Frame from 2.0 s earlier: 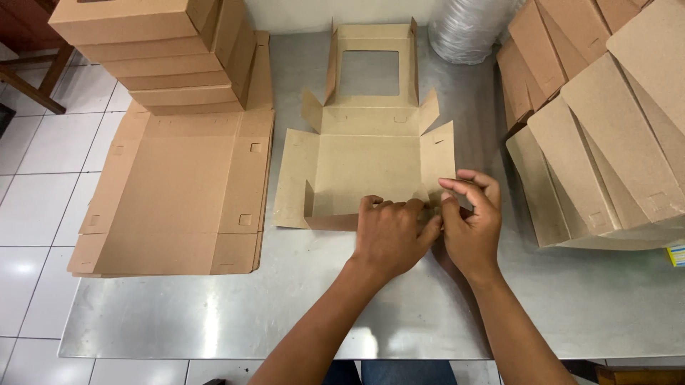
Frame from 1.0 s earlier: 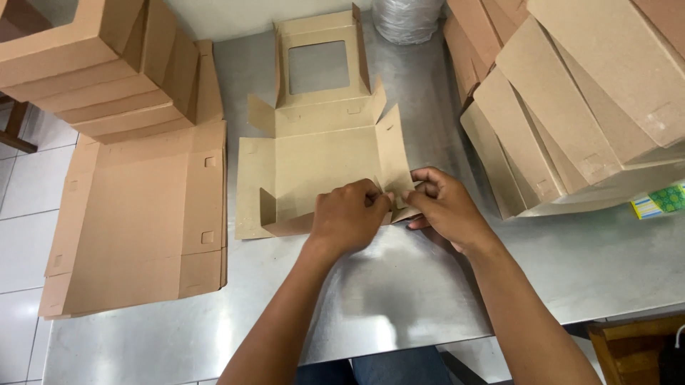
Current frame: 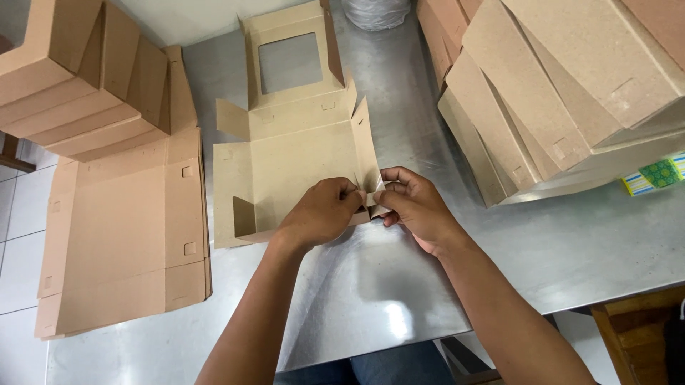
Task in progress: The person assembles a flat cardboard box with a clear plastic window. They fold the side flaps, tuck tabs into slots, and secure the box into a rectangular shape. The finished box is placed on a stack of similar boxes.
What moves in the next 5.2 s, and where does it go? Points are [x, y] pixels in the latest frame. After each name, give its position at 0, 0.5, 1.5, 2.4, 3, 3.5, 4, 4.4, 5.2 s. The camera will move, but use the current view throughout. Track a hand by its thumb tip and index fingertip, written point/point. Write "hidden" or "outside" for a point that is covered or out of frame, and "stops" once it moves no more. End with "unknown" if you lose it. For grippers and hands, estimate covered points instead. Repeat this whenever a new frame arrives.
cardboard box with clear window: [301, 134] [302, 134] [298, 133] [269, 144] [253, 157] [247, 159] [248, 161] [249, 160] [257, 153]
left hand: [352, 195]/[355, 208] [359, 193]/[360, 205] [354, 201]/[359, 200] [223, 223]/[223, 217] [248, 244]/[259, 239] [252, 239]/[260, 232] [257, 236]/[265, 229] [258, 235]/[266, 229] [257, 223]/[258, 219]
right hand: [373, 200]/[372, 181] [370, 196]/[372, 178] [362, 196]/[371, 207] [230, 229]/[255, 231] [273, 229]/[285, 242] [274, 229]/[281, 244] [271, 229]/[276, 245] [267, 228]/[274, 240] [278, 237]/[280, 243]

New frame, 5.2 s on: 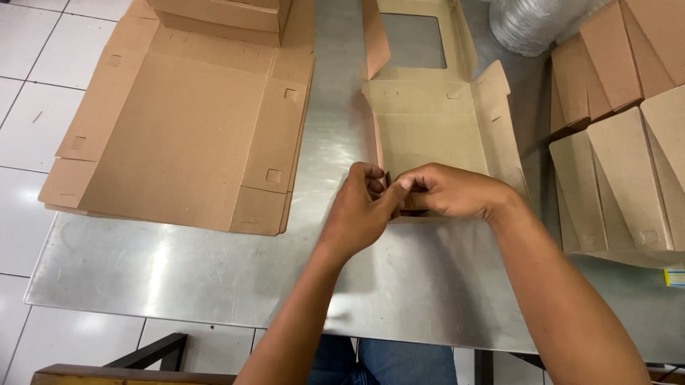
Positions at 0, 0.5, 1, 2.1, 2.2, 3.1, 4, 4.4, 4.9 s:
cardboard box with clear window: [427, 117] [434, 116] [442, 119] [421, 148] [423, 149] [423, 161] [435, 176] [429, 154] [422, 155]
left hand: [403, 186]/[382, 181] [399, 190]/[380, 204] [371, 217]/[380, 224] [358, 137]/[358, 103] [360, 140]/[355, 93] [397, 141]/[372, 111] [369, 204]/[360, 193] [357, 170]/[361, 157] [378, 188]/[360, 176]
right hand: [394, 206]/[395, 213] [395, 204]/[393, 212] [524, 176]/[537, 182] [490, 148]/[481, 122] [493, 149]/[487, 105] [483, 147]/[485, 125] [488, 232]/[483, 201] [483, 198]/[487, 171] [479, 145]/[479, 117]

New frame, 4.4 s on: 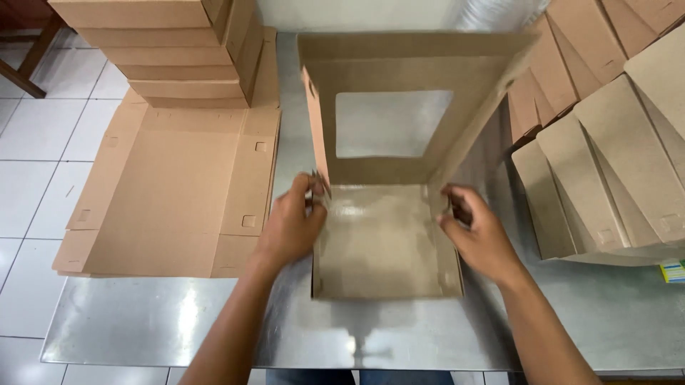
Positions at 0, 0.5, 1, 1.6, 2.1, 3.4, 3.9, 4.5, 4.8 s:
cardboard box with clear window: [381, 182] [372, 184] [371, 146] [378, 140] [377, 141] [364, 145] stops
left hand: [316, 205]/[318, 194] [335, 220]/[321, 210] [420, 142]/[415, 105] [428, 145]/[428, 141] [437, 137]/[428, 146] [423, 156]/[420, 162] [423, 156]/[422, 163] [424, 156]/[424, 158] [416, 152]/[414, 156]
right hand: [439, 216]/[442, 189] [423, 167]/[421, 142] [429, 186]/[418, 154] [429, 184]/[424, 144] [429, 183]/[435, 133] [435, 159]/[436, 138] stops

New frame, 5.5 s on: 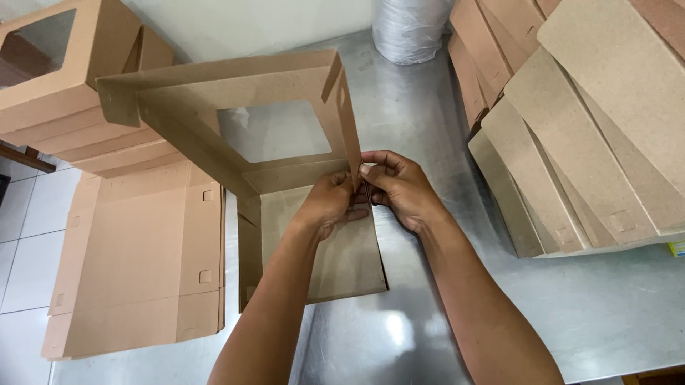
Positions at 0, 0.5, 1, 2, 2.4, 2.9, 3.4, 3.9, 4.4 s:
cardboard box with clear window: [298, 182] [304, 183] [307, 195] [284, 196] [298, 199] [314, 196] [309, 199] [295, 206] [306, 202]
left hand: [354, 176]/[370, 179] [294, 214]/[290, 227] [234, 185]/[249, 175] [244, 222]/[251, 211] [243, 217]/[255, 212] [241, 238]/[248, 234] [239, 248]/[239, 233] [233, 246]/[239, 233] [242, 240]/[250, 231]
right hand: [360, 171]/[360, 157] [362, 164]/[363, 151] [246, 276]/[237, 265] [220, 246]/[233, 224] [222, 246]/[243, 229] [270, 226]/[279, 204] [264, 228]/[279, 203] [243, 242]/[254, 223] [256, 232]/[266, 219]

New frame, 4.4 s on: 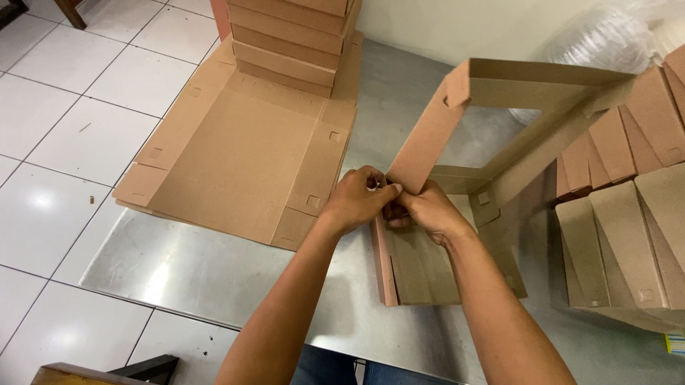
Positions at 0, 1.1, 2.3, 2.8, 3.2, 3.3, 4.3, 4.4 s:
cardboard box with clear window: [456, 186] [445, 189] [443, 186] [442, 183] [446, 221] [447, 236] [433, 229] [430, 234]
left hand: [396, 189]/[383, 185] [368, 204]/[362, 195] [372, 192]/[361, 189] [369, 191]/[361, 184] [373, 223]/[364, 232] [386, 237]/[367, 249] [401, 154]/[369, 137] [396, 153]/[376, 136]
right hand: [387, 189]/[385, 183] [404, 208]/[398, 207] [487, 191]/[495, 191] [489, 193]/[495, 194] [485, 235]/[496, 237] [489, 250]/[499, 255] [486, 192]/[489, 192] [477, 178]/[486, 169]

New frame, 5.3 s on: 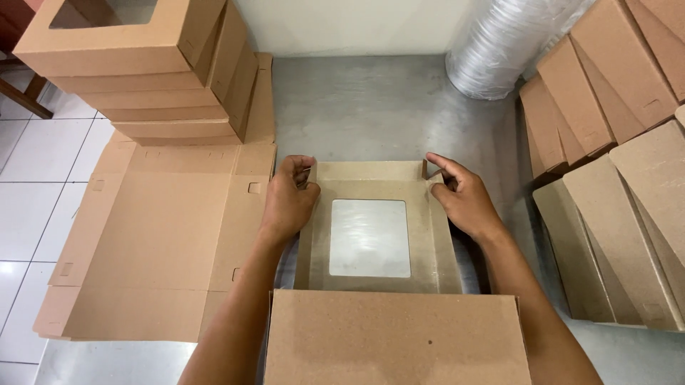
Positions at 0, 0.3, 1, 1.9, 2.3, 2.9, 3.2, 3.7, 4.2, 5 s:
cardboard box with clear window: [383, 289] [377, 293] [376, 311] [367, 329] [363, 328] [364, 331] [367, 333] [370, 334] stops
left hand: [309, 188]/[308, 162] [309, 189]/[317, 155] [323, 194]/[314, 198] [417, 214]/[408, 225] [413, 218]/[406, 224] [410, 218]/[409, 227] [409, 216]/[411, 226] [408, 218]/[407, 223] [404, 223]/[410, 235] [407, 222]/[410, 234]
right hand: [438, 193]/[430, 159] [437, 194]/[425, 154] [437, 208]/[424, 190] [415, 240]/[409, 203] [426, 225]/[420, 201] [428, 227]/[418, 200] [428, 228]/[420, 201] [427, 228]/[420, 203] [422, 223]/[418, 209] [415, 221]/[412, 212]

